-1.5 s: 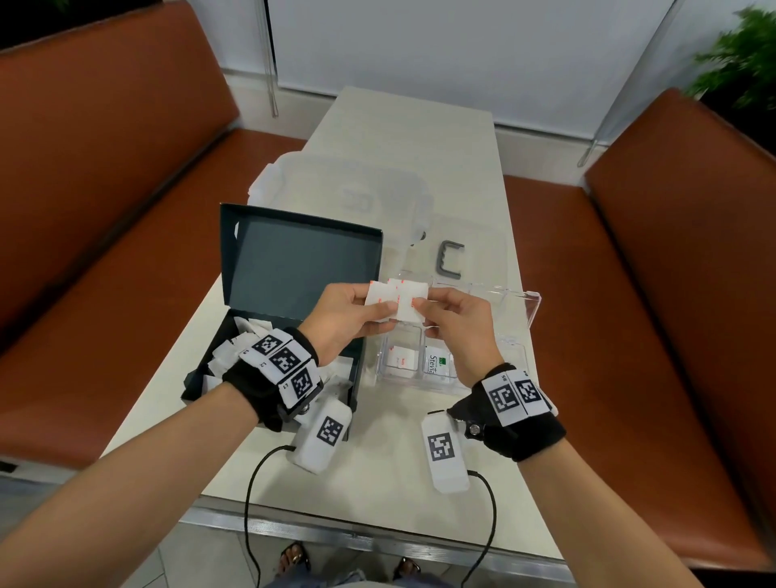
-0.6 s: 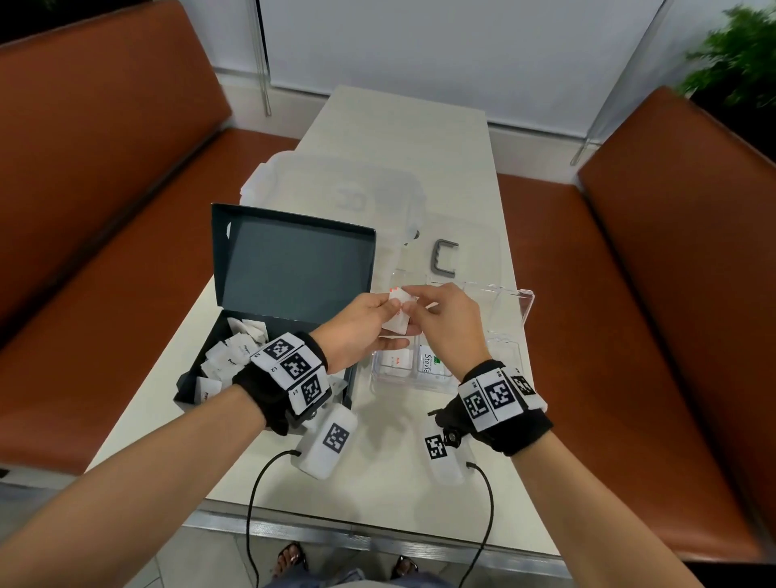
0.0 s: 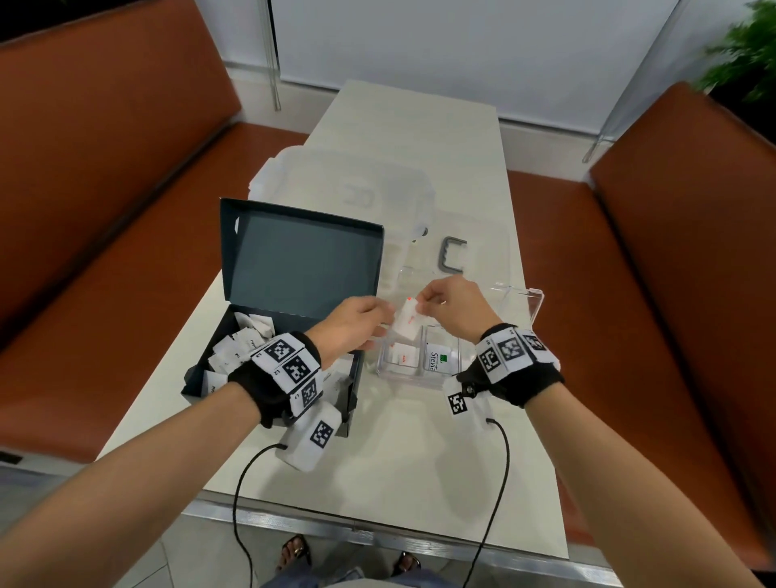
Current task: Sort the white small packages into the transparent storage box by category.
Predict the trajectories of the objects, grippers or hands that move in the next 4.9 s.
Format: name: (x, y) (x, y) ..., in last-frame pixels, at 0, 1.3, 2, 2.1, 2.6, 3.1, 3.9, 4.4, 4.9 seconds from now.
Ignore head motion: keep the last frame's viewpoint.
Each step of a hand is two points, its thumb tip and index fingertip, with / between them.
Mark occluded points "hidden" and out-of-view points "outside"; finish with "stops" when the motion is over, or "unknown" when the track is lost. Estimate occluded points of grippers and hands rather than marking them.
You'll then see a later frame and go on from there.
small bunch of white sachets: hidden hidden hidden hidden hidden (290, 371) (346, 286) (357, 297) (365, 296)
left hand: (392, 304)/(400, 311) (370, 327)/(377, 326) (302, 382)/(302, 368) (308, 399)/(304, 382) (317, 395)/(307, 385) (288, 360)/(279, 353) (332, 286)/(338, 292) (352, 293)/(346, 292) (374, 293)/(366, 288)
right hand: (417, 304)/(416, 304) (411, 312)/(393, 310) (326, 394)/(328, 379) (330, 404)/(331, 384) (324, 396)/(327, 383) (328, 406)/(315, 388) (354, 283)/(352, 279) (390, 285)/(382, 279) (391, 299)/(390, 286)

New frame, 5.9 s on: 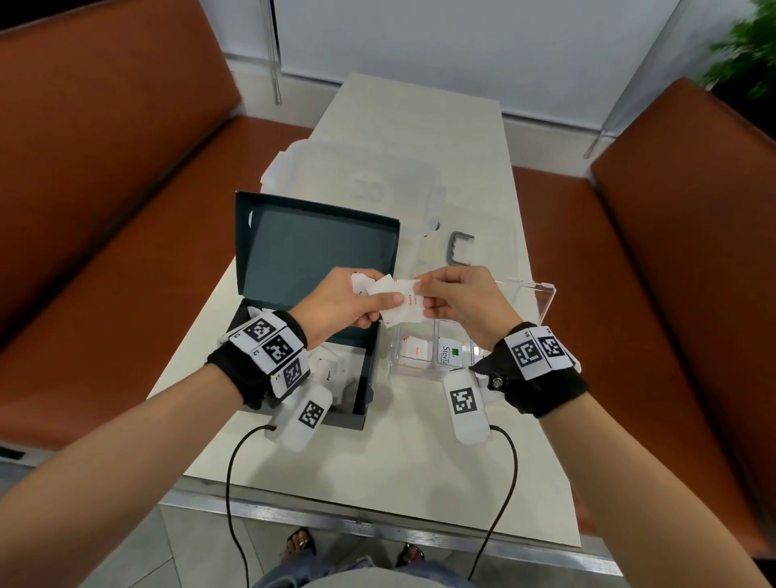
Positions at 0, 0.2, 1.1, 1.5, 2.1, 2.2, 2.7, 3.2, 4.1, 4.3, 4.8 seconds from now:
small bunch of white sachets: (381, 292) (380, 293) (366, 305) (367, 306) (368, 302) (372, 302) (359, 282) (373, 286) (365, 295) stops
white sachet with red print: (409, 301) (409, 304) (417, 320) (414, 326) (416, 327) (416, 327) (416, 327) (416, 327) hidden hidden hidden
white sachet with red print: hidden hidden hidden hidden hidden hidden (409, 295) (409, 301) (420, 322) (417, 328) (415, 330)
left hand: (401, 297)/(397, 295) (402, 301)/(400, 299) (376, 305)/(376, 302) (378, 305)/(378, 302) (373, 305)/(375, 300) (377, 307)/(379, 300) (393, 288)/(397, 284) (406, 293)/(403, 295) (392, 306)/(391, 307) stops
right hand: (418, 288)/(416, 286) (415, 290)/(410, 284) (429, 312)/(421, 312) (431, 317)/(428, 313) (421, 297)/(423, 297) (409, 286)/(409, 280) (417, 295)/(421, 285) (414, 285)/(409, 275) (423, 305)/(419, 304) (422, 311)/(418, 310) (424, 318)/(423, 314)

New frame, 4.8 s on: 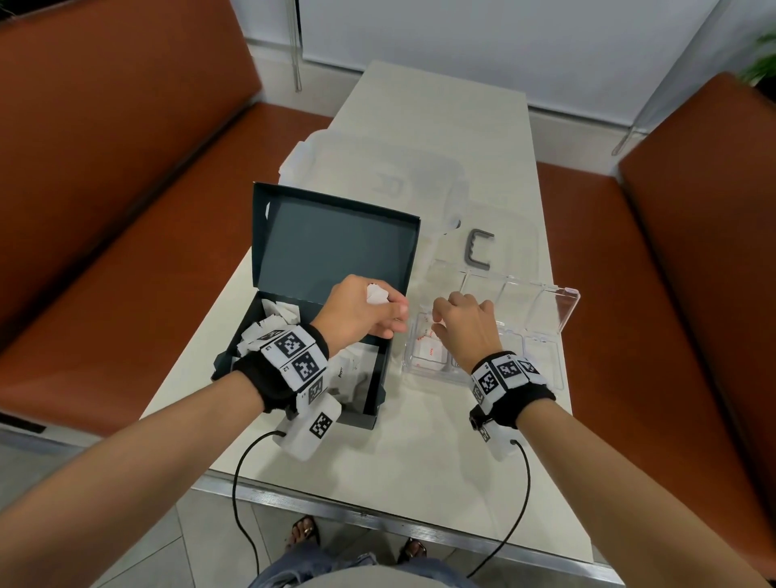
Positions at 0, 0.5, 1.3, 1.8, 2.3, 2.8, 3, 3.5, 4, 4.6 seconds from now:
small bunch of white sachets: (377, 295) (374, 304) (454, 317) (503, 322) (532, 326) (530, 325) (524, 324) (518, 321) (525, 324) hidden
left hand: (406, 308)/(405, 308) (389, 265)/(413, 292) (439, 322)/(443, 310) (490, 323)/(491, 312) (527, 323)/(525, 318) (529, 321)/(533, 318) (524, 316)/(525, 312) (508, 318)/(518, 308) (508, 313)/(512, 305) (478, 314)/(489, 314)
right hand: (440, 319)/(439, 314) (439, 299)/(427, 292) (475, 311)/(472, 299) (519, 326)/(520, 323) (543, 327)/(549, 316) (541, 307)/(531, 296) (534, 306)/(523, 294) (530, 310)/(518, 298) (532, 307)/(531, 305) (496, 354)/(490, 347)

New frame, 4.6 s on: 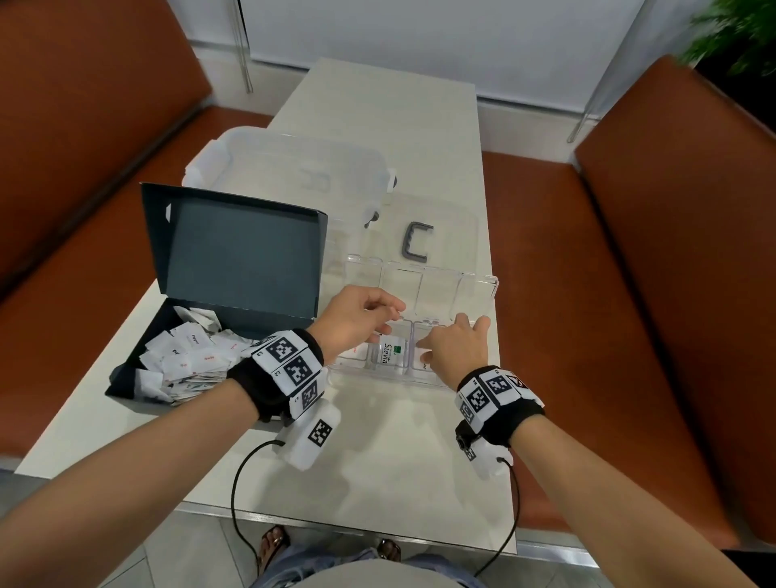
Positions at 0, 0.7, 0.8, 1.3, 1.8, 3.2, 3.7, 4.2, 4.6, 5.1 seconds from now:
handful of white sachets: hidden hidden hidden hidden hidden (224, 275) (235, 282) (230, 278) (254, 272) (307, 288)
white Stevia sachet with green logo: hidden hidden hidden hidden hidden (201, 321) (219, 300) (213, 300) (246, 310) (389, 306)
left hand: (392, 308)/(404, 307) (342, 303)/(356, 303) (316, 297)/(329, 300) (208, 366)/(241, 341) (183, 393)/(244, 341) (217, 291)/(221, 285) (229, 276)/(229, 261) (215, 254)/(250, 275) (266, 281)/(274, 269) (317, 280)/(322, 280)
right hand: (425, 347)/(421, 341) (416, 327)/(417, 323) (405, 304)/(398, 308) (258, 389)/(262, 363) (237, 408)/(257, 351) (213, 299)/(242, 241) (253, 282)/(237, 290) (225, 294)/(213, 288) (259, 298)/(280, 282) (407, 295)/(404, 294)

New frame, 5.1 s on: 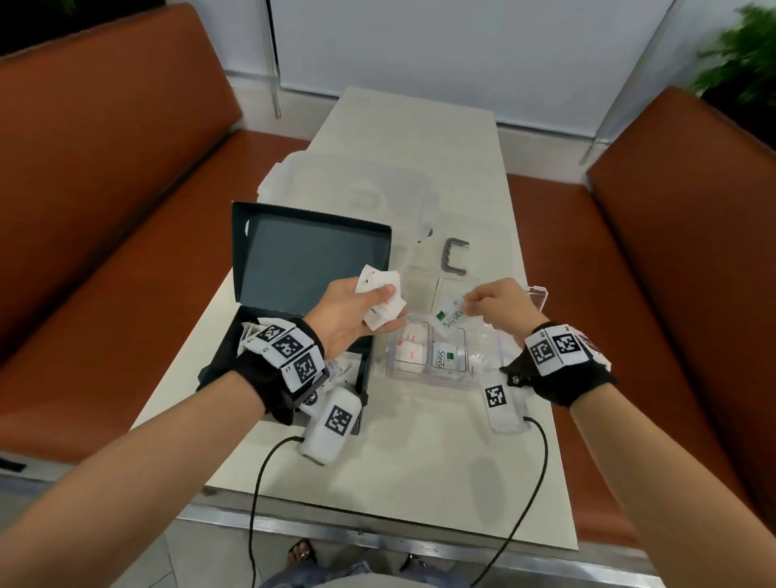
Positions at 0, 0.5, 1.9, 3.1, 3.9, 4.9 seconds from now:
handful of white sachets: (381, 296) (380, 301) (388, 302) (370, 303) (364, 303) (360, 303)
white Stevia sachet with green logo: (450, 314) (447, 349) (447, 359) stops
white sachet with red print: hidden hidden (425, 296) (416, 328) stops
left hand: (391, 289)/(394, 289) (390, 295)/(394, 294) (395, 296)/(404, 294) (375, 298)/(382, 295) (367, 296)/(375, 295) (368, 297)/(375, 295)
right hand: (465, 304)/(460, 304) (463, 327)/(449, 327) (422, 297)/(421, 287) (428, 320)/(416, 315) (429, 327)/(425, 323) (431, 295)/(427, 293)

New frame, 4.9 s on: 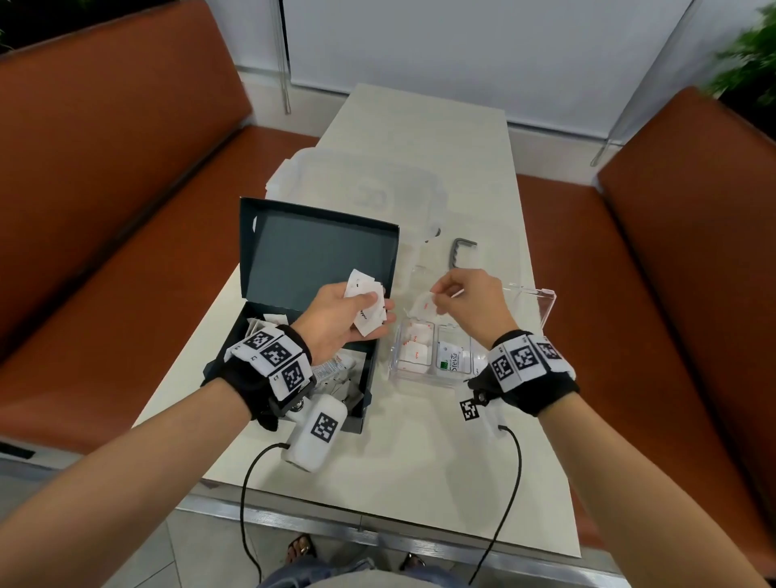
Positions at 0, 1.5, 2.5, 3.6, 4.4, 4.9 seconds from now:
handful of white sachets: (366, 302) (388, 303) (479, 304) (449, 314) (447, 307) (434, 307)
white sachet with red print: (426, 307) (421, 332) hidden hidden hidden hidden
white sachet with dark print: hidden hidden (517, 344) (484, 357) (488, 367) hidden
small white sachet: hidden hidden hidden hidden (470, 323) (495, 357)
left hand: (374, 296)/(381, 294) (398, 314)/(403, 297) (499, 313)/(496, 307) (455, 290)/(465, 309) (469, 316)/(466, 307) (448, 307)/(448, 306)
right hand: (438, 295)/(434, 294) (417, 299)/(423, 291) (523, 331)/(516, 330) (471, 351)/(473, 339) (470, 320)/(466, 300) (506, 335)/(496, 338)

